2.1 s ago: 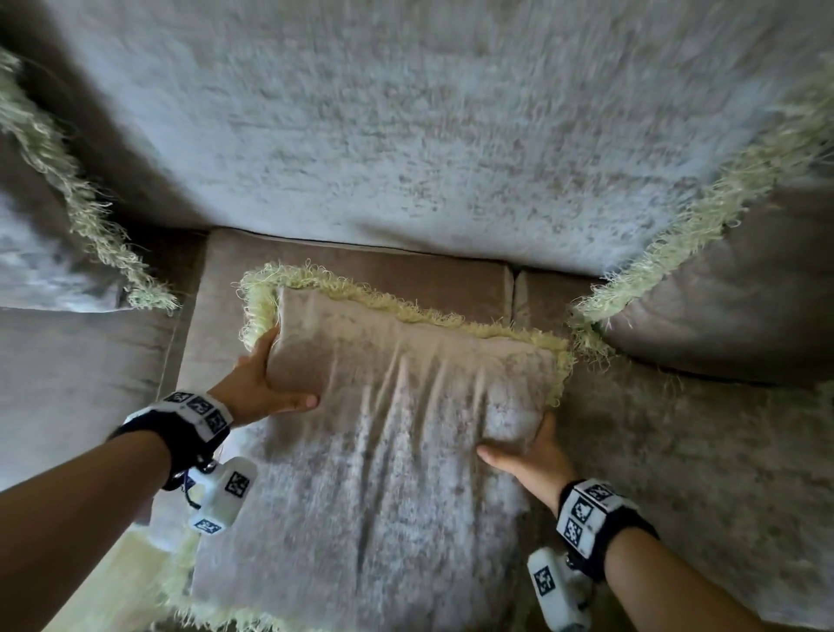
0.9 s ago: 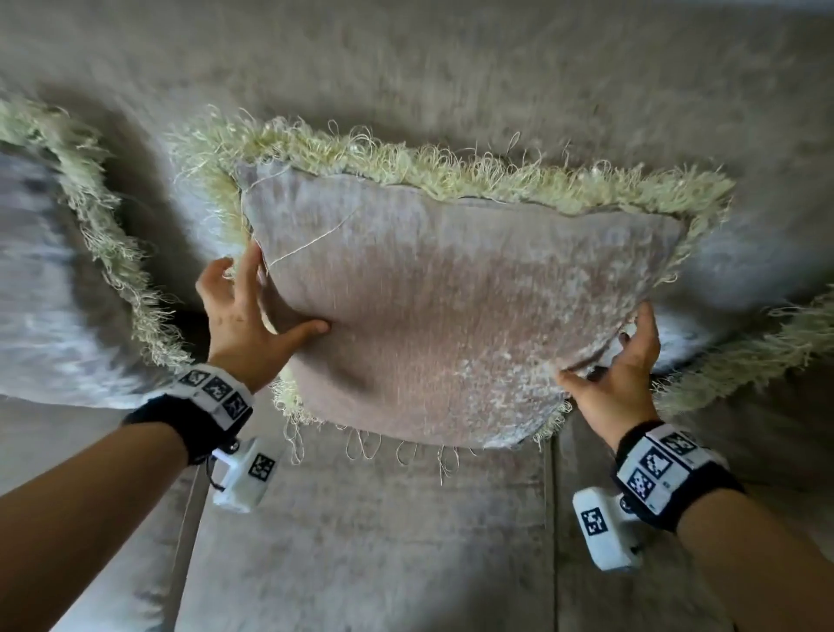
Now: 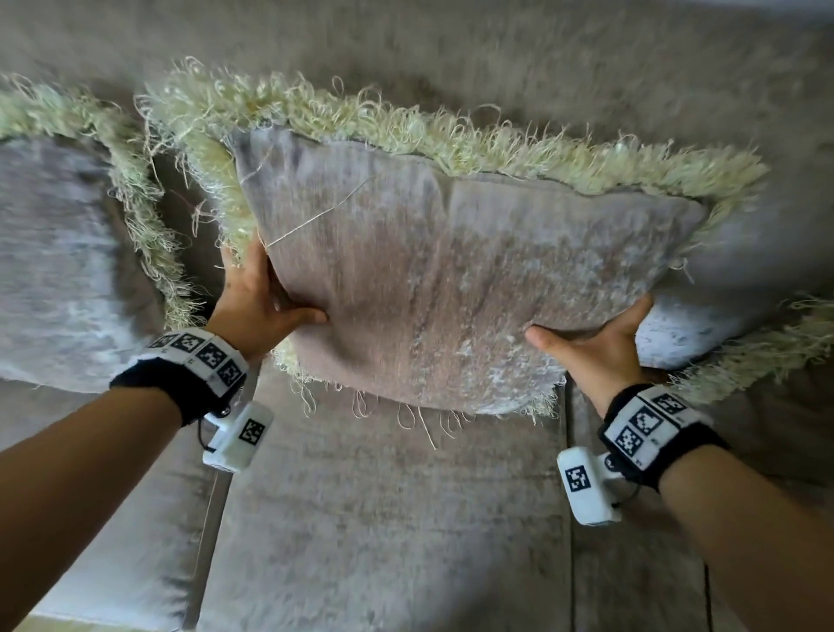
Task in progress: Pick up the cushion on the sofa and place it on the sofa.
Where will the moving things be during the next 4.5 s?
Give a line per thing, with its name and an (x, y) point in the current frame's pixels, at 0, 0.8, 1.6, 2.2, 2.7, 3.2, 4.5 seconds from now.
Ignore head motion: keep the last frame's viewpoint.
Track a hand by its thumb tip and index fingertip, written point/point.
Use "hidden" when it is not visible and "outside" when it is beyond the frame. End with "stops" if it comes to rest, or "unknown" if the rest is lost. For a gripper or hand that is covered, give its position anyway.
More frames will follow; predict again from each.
fringed taupe velvet cushion: (443, 276) (434, 298) stops
fringed taupe velvet cushion: (775, 404) (775, 404) (775, 404) (775, 404) outside outside outside
left hand: (330, 319)/(279, 236) (362, 305)/(342, 244) outside outside outside/(773, 330) outside outside
right hand: (528, 328)/(650, 295) (752, 362)/(776, 317) outside outside outside outside outside

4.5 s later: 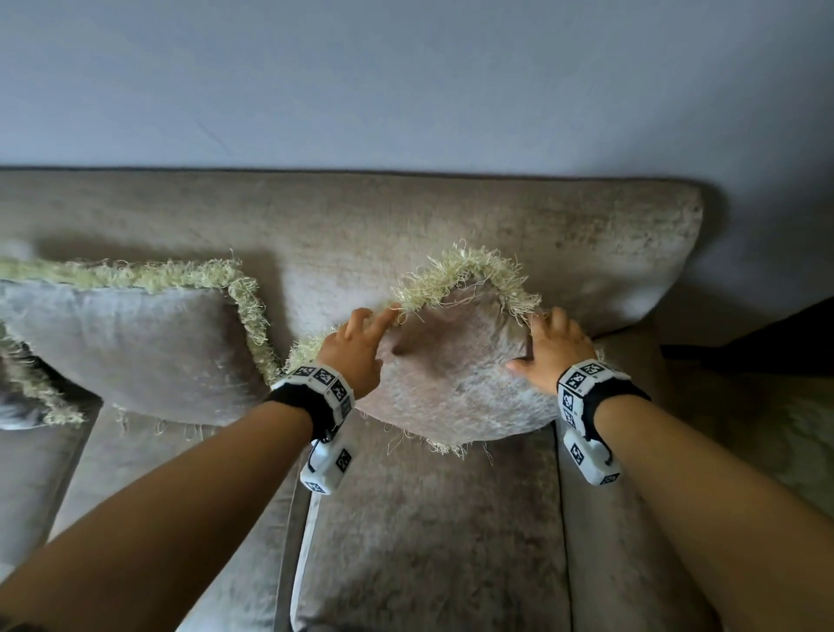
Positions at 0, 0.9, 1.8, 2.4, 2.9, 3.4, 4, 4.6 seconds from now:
fringed taupe velvet cushion: (143, 345) (143, 345) (143, 345) (143, 345) (145, 346) (119, 355) (110, 340) (128, 330)
left hand: (379, 362)/(391, 308) (275, 388)/(277, 355) outside outside (80, 363)/(90, 353) (47, 364)/(49, 372) (39, 314)/(37, 300) (65, 358)/(62, 299)
right hand: (506, 362)/(534, 315) (466, 348)/(476, 337) (7, 381)/(29, 371) (21, 344)/(38, 292) (80, 337)/(116, 293) (66, 340)/(109, 319) (124, 327)/(178, 314) (155, 362)/(195, 304)

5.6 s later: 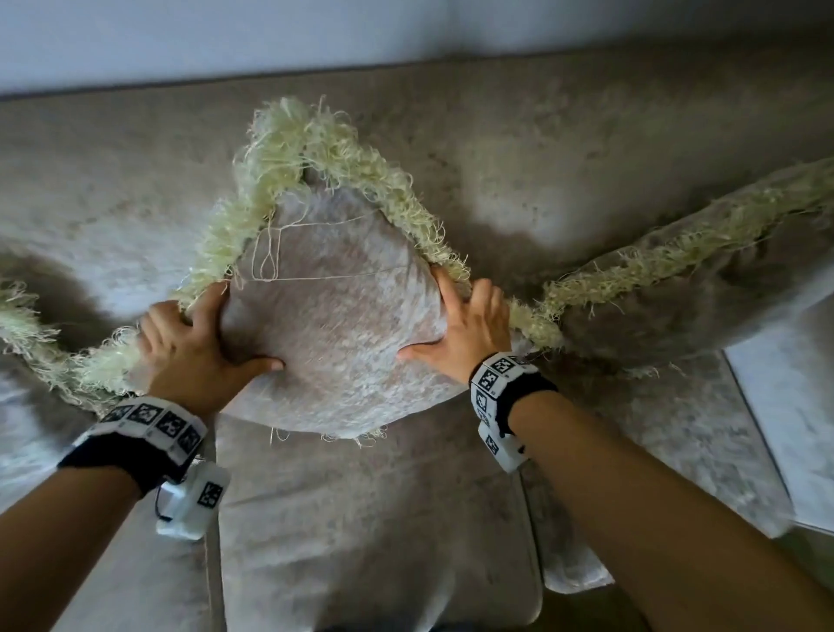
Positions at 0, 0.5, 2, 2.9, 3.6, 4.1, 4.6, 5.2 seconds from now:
fringed taupe velvet cushion: (332, 306) (331, 301) (325, 341) stops
fringed taupe velvet cushion: (33, 417) (33, 417) (33, 417) (33, 417) outside (24, 415) outside outside
left hand: (288, 364)/(221, 288) (289, 346)/(217, 295) outside outside outside outside outside outside
right hand: (395, 357)/(442, 268) (399, 338)/(443, 254) outside/(34, 556) outside outside outside outside outside

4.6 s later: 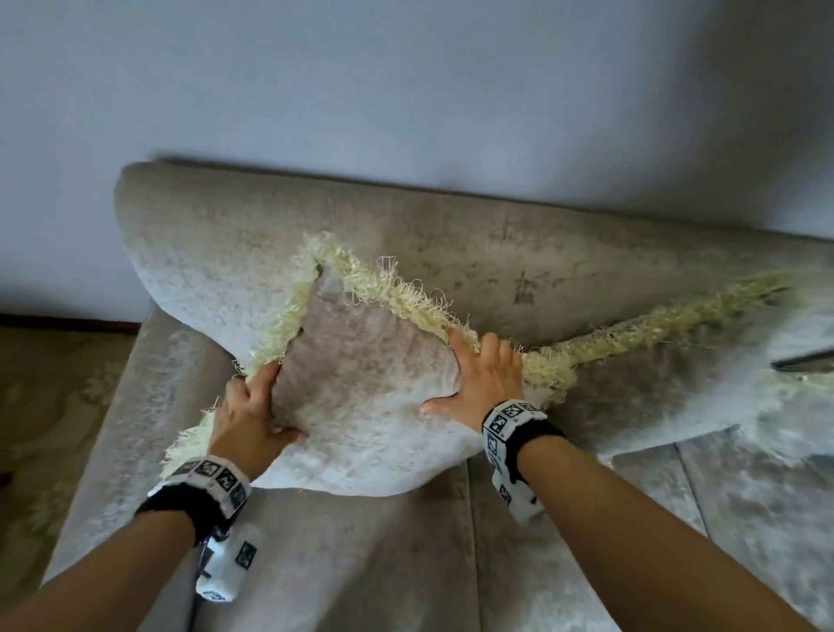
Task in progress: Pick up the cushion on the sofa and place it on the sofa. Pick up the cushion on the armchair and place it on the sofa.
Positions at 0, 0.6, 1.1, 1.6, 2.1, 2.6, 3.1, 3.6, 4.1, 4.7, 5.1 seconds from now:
fringed taupe velvet cushion: (365, 391) (361, 357) (351, 350) (361, 361) (350, 359) (368, 371) (368, 371) (368, 371) (368, 371) hidden hidden
left hand: (306, 448)/(277, 368) (305, 386)/(300, 312) (298, 380)/(284, 318) (314, 387)/(295, 328) (296, 380)/(288, 326) (283, 389)/(280, 338) (239, 325)/(234, 278) outside unknown
right hand: (422, 407)/(454, 333) (415, 383)/(465, 328) (403, 377)/(453, 336) (396, 386)/(435, 331) (387, 376)/(404, 317) (425, 383)/(431, 330) (499, 329)/(511, 307) (347, 403)/(349, 353) unknown

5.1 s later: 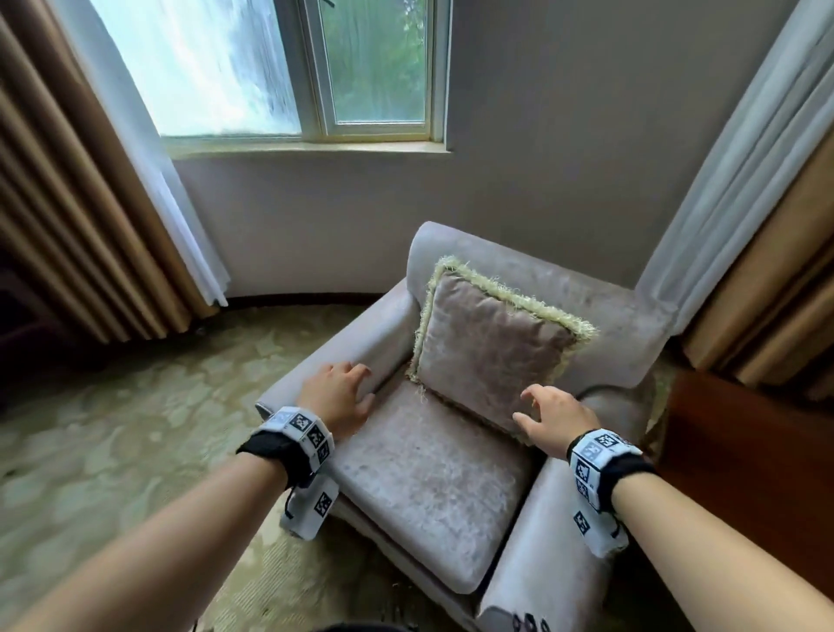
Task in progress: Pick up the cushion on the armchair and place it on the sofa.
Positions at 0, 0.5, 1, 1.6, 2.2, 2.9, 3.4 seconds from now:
fringed taupe velvet cushion: (493, 349) (493, 349) (493, 349) (490, 343) (494, 313) (495, 319) (488, 317)
left hand: (374, 394)/(369, 372) (390, 327)/(386, 317) (427, 312)/(427, 306) (451, 342)/(440, 325) (455, 309)/(458, 285) (458, 314)/(465, 286) (443, 323)/(453, 289)
right hand: (515, 413)/(523, 398) (482, 330)/(488, 323) (504, 309)/(517, 298) (485, 338)/(509, 322) (512, 326)/(543, 319) (508, 339)/(547, 338) (504, 352)/(544, 334)

